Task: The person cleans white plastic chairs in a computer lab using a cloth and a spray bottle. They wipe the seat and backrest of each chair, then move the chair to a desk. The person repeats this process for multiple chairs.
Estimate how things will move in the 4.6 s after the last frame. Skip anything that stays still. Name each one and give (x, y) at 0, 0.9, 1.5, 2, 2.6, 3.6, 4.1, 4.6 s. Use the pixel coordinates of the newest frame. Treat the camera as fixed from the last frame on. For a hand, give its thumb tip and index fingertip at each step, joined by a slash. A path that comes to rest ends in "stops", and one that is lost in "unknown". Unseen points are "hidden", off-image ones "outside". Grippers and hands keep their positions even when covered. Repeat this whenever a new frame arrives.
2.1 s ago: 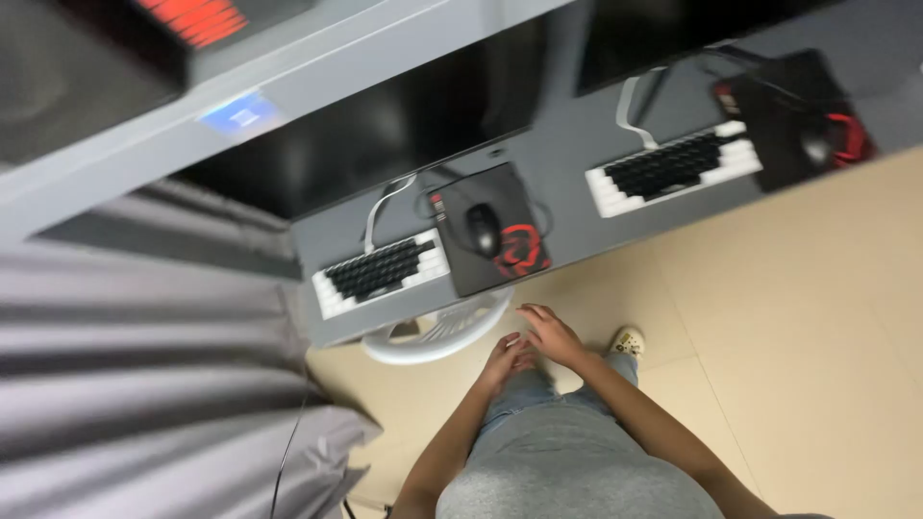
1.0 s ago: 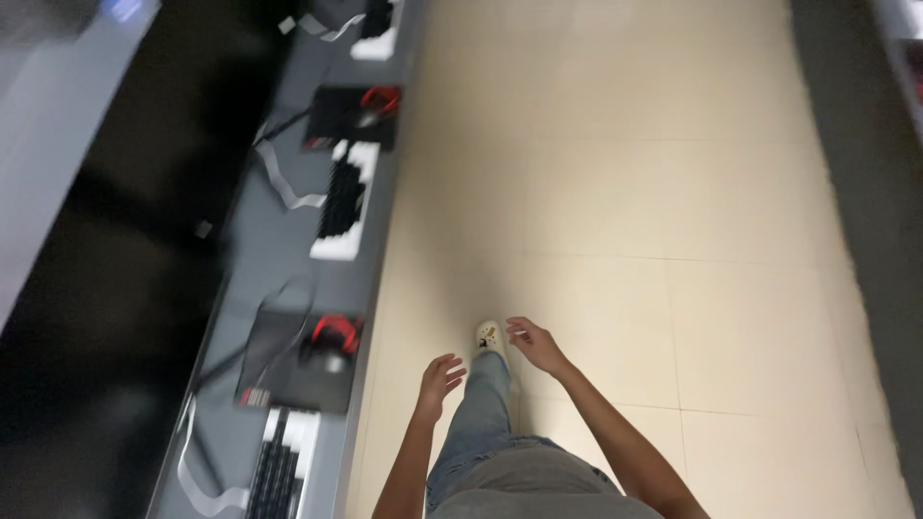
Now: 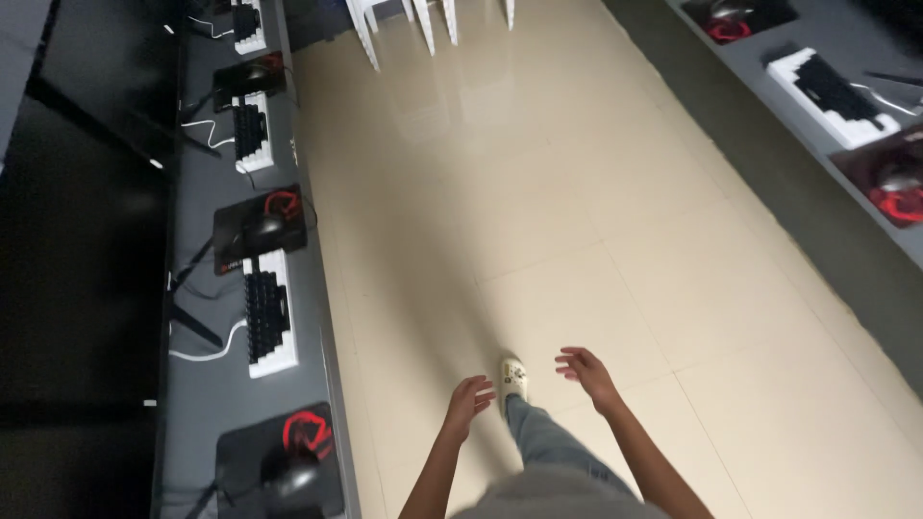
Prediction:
left hand: (479, 379)/(486, 376) (480, 169)/(484, 175) (435, 78)/(438, 84) (433, 55)/(436, 60) (418, 17)/(422, 23) outside outside outside
right hand: (570, 356)/(562, 350) (504, 137)/(498, 141) (478, 73)/(475, 78) (463, 35)/(460, 40) (445, 6)/(443, 10) outside outside outside

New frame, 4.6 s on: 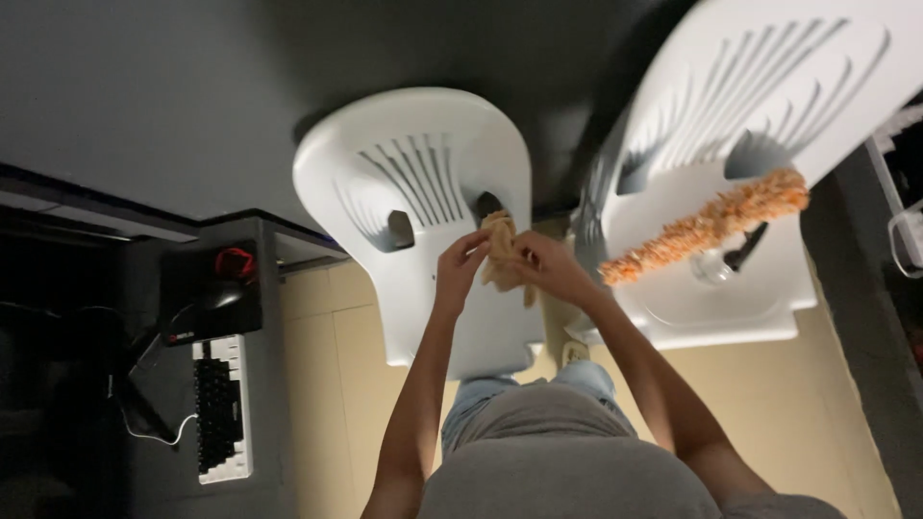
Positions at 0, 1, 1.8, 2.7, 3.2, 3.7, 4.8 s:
tan cleaning cloth: (503, 252) (401, 195) (397, 137) (353, 143) (343, 138) (316, 145) (328, 205)
left hand: (485, 245)/(486, 231) (361, 165)/(349, 140) (330, 131)/(319, 113) (261, 140)/(294, 122) (276, 198)/(305, 180) (285, 217)/(315, 201) (303, 253)/(311, 239)
right hand: (512, 266)/(516, 254) (468, 161)/(474, 155) (383, 161)/(382, 137) (384, 155)/(383, 124) (332, 177)/(328, 147) (323, 168)/(308, 133) (323, 253)/(323, 220)

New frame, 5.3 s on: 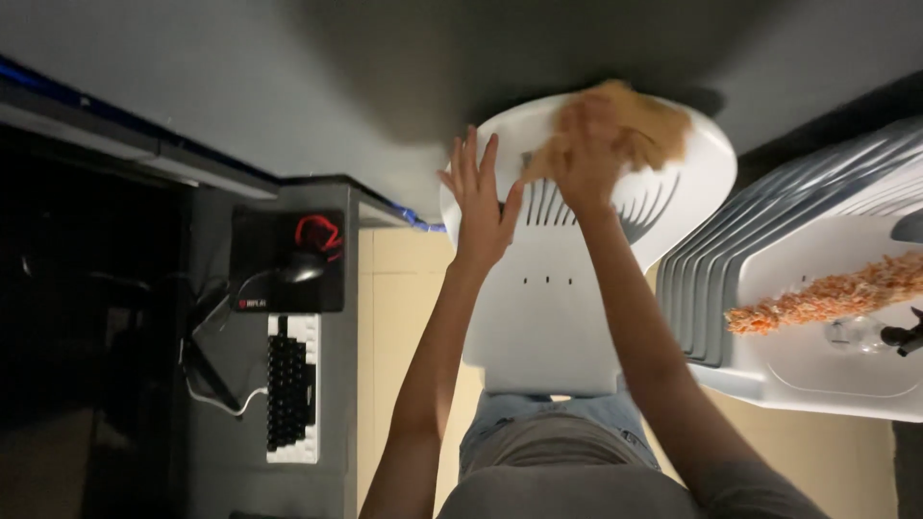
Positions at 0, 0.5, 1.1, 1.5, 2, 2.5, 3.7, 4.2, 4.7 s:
tan cleaning cloth: (617, 133) (555, 181) (550, 178) (564, 164) (558, 204) (560, 233) (683, 178) (640, 248) (587, 291)
left hand: (520, 181)/(494, 137) (524, 171)/(498, 133) (530, 166)/(502, 127) (555, 183)/(547, 134) (555, 183)/(542, 135) (559, 183)/(546, 134) (626, 242)/(629, 194) (594, 296)/(592, 259) (570, 320)/(563, 283)
right hand: (557, 147)/(569, 112) (538, 197)/(526, 171) (536, 187)/(517, 171) (540, 186)/(534, 166) (537, 213)/(528, 192) (554, 204)/(540, 191) (663, 197)/(659, 161) (617, 273)/(620, 243) (581, 307)/(577, 289)

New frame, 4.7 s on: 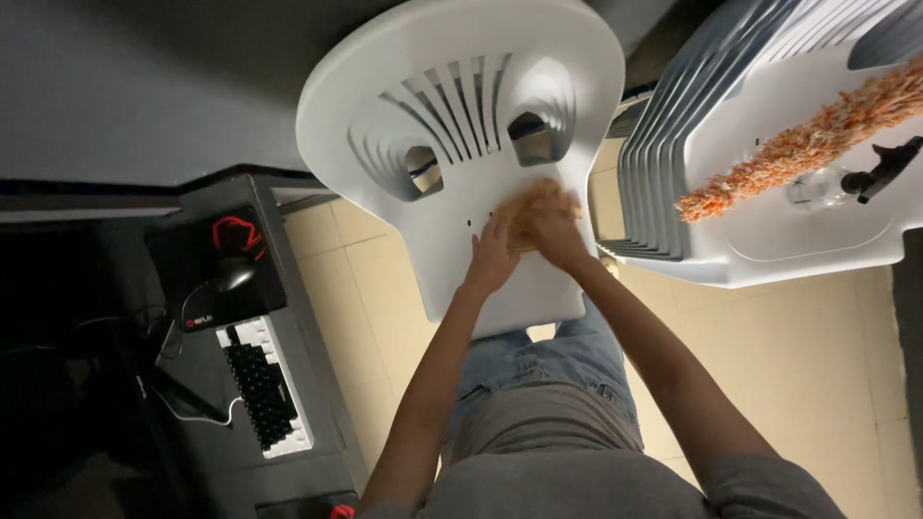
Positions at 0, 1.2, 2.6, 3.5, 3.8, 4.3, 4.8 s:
tan cleaning cloth: (534, 216) (509, 195) (479, 288) (550, 263) (632, 278) (792, 206) (740, 210)
left hand: (519, 252)/(504, 216) (448, 273)/(429, 250) (472, 295)/(464, 277) (562, 303)/(552, 276) (623, 273)/(620, 260) (788, 216)/(798, 193) (740, 266)/(744, 232)
right hand: (530, 235)/(523, 217) (465, 212)/(465, 177) (477, 327)/(462, 306) (560, 294)/(548, 282) (646, 276)/(640, 255) (831, 215)/(842, 200) (774, 233)/(781, 222)

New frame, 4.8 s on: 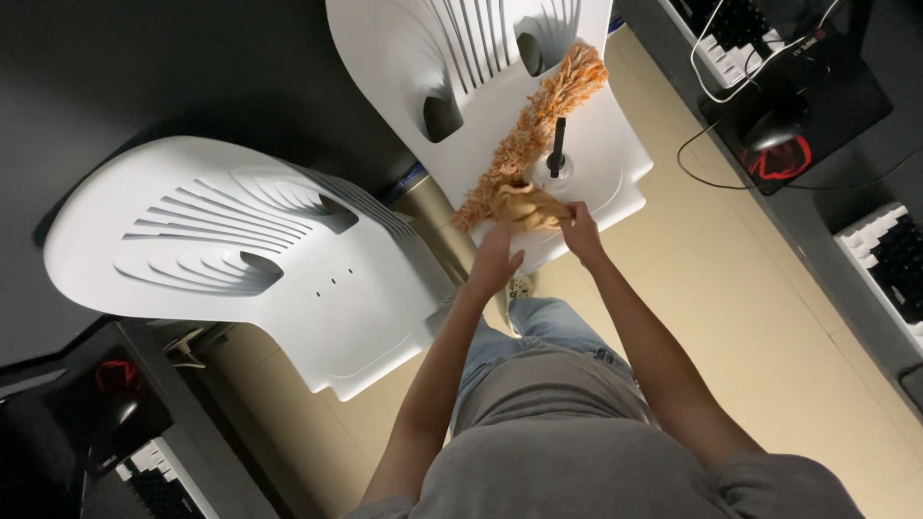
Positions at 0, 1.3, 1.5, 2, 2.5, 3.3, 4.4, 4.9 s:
left hand: (523, 254)/(513, 227) (332, 340)/(311, 332) (325, 353)/(290, 347) (320, 350)/(302, 352) (325, 354)/(308, 358) (312, 352)/(286, 357) (273, 343)/(279, 351) (272, 379)/(289, 381)
right hand: (560, 215)/(565, 205) (406, 271)/(416, 244) (403, 277)/(420, 246) (410, 275)/(432, 256) (412, 276)/(438, 259) (400, 261)/(426, 258) (393, 258)/(423, 264) (404, 279)/(431, 280)

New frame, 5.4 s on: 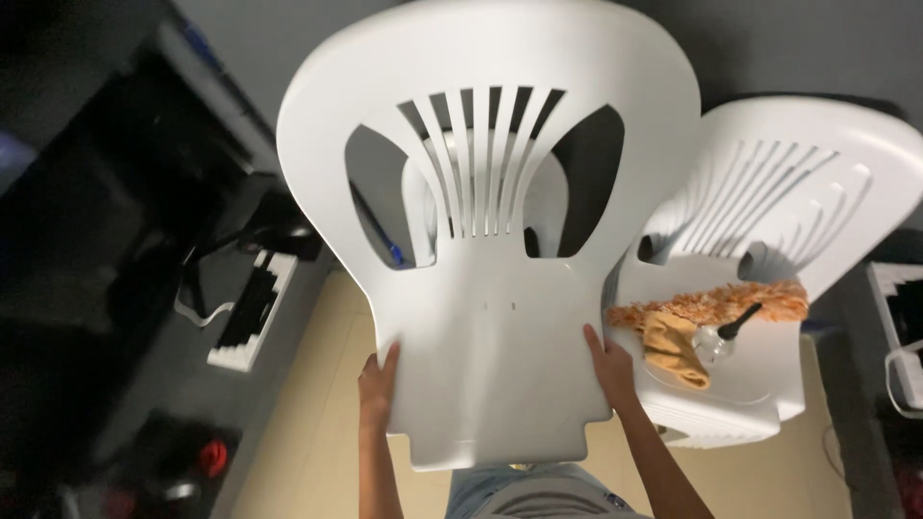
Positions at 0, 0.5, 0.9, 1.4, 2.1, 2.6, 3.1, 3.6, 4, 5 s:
white plastic chair: (485, 257) (435, 297) (443, 280) (292, 371) outside outside outside outside hidden hidden
left hand: (397, 346)/(385, 350) (370, 400)/(365, 417) (368, 353)/(367, 372) (272, 517)/outside outside outside outside outside unknown
right hand: (588, 331)/(591, 352) (545, 345)/(551, 366) (528, 341)/(538, 372) (412, 358)/(432, 364) outside outside outside outside outside unknown

